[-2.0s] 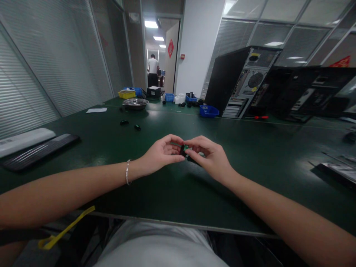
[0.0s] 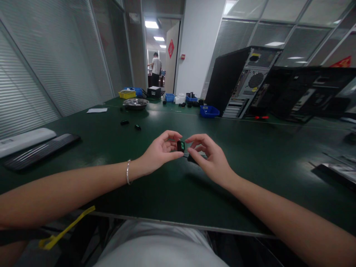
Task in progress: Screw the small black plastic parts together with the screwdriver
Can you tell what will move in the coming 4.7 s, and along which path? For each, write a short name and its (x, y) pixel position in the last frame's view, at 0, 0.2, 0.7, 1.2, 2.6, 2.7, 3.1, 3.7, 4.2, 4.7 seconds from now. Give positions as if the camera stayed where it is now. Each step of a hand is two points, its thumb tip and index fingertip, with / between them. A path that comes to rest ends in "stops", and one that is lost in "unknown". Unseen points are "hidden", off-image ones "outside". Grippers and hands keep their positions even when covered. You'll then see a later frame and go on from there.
small black plastic part with green circuit board: (181, 146) (179, 144) (136, 118) (127, 126) stops
small black plastic part with green circuit board: (137, 127) (137, 127) (137, 127) (137, 127) (173, 153) (173, 153) (174, 155) (175, 153) (175, 152) (173, 155)
screwdriver with dark green handle: (192, 159) (192, 159) (193, 158) (195, 157) (196, 155) (196, 156) (196, 158) (196, 157) (196, 156) (198, 152)
left hand: (183, 156)/(182, 139) (181, 152)/(182, 138) (143, 123)/(143, 116) (130, 130)/(131, 124) (175, 158)/(179, 152) (176, 158)/(178, 154) (177, 159)/(180, 155) (177, 156)/(180, 153) (177, 155)/(180, 152) (172, 152)/(177, 154)
right hand: (190, 150)/(187, 142) (191, 150)/(185, 148) (193, 151)/(188, 152) (192, 156)/(187, 157) (191, 156)/(184, 152) (189, 157)/(184, 154) (189, 159)/(182, 158) (188, 157)/(179, 154) (188, 155)/(180, 152) (190, 152)/(185, 151)

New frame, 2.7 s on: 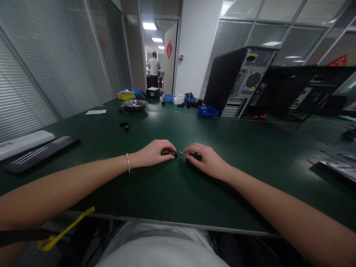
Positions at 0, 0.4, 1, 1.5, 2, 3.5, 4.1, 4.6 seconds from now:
small black plastic part with green circuit board: (171, 154) (172, 155) (173, 153) (174, 152) (171, 155) (172, 161) (171, 156) (173, 156)
left hand: (175, 158)/(177, 154) (176, 159)/(179, 155) (176, 156)/(179, 153) (176, 155)/(179, 152) (171, 152)/(176, 154) (172, 160)/(175, 162) (174, 161)/(176, 153) (177, 162)/(178, 157)

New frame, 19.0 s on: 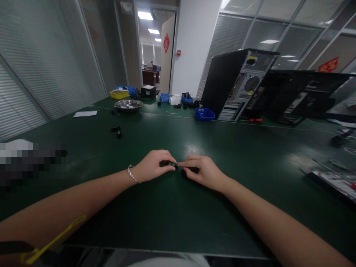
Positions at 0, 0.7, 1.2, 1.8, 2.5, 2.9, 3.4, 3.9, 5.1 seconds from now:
small black plastic part with green circuit board: (171, 165) (172, 164) (173, 162) (174, 160) (174, 158) (172, 161) (172, 163) (170, 163) (174, 158)
screwdriver with dark green handle: (191, 168) (192, 169) (192, 166) (193, 165) (193, 163) (198, 161) (198, 161) (192, 159) (192, 159)
left hand: (176, 170)/(178, 166) (176, 168)/(179, 165) (177, 165)/(179, 162) (178, 163)/(181, 159) (177, 160)/(180, 157) (173, 165)/(178, 161) (177, 170)/(181, 159) (174, 167)/(178, 163) (176, 163)/(179, 159)
right hand: (186, 171)/(176, 167) (185, 169)/(175, 165) (185, 167)/(176, 163) (186, 165)/(178, 161) (184, 163)/(177, 160) (189, 162)/(182, 159) (190, 162)/(183, 158) (185, 160)/(178, 156) (186, 160)/(178, 159)

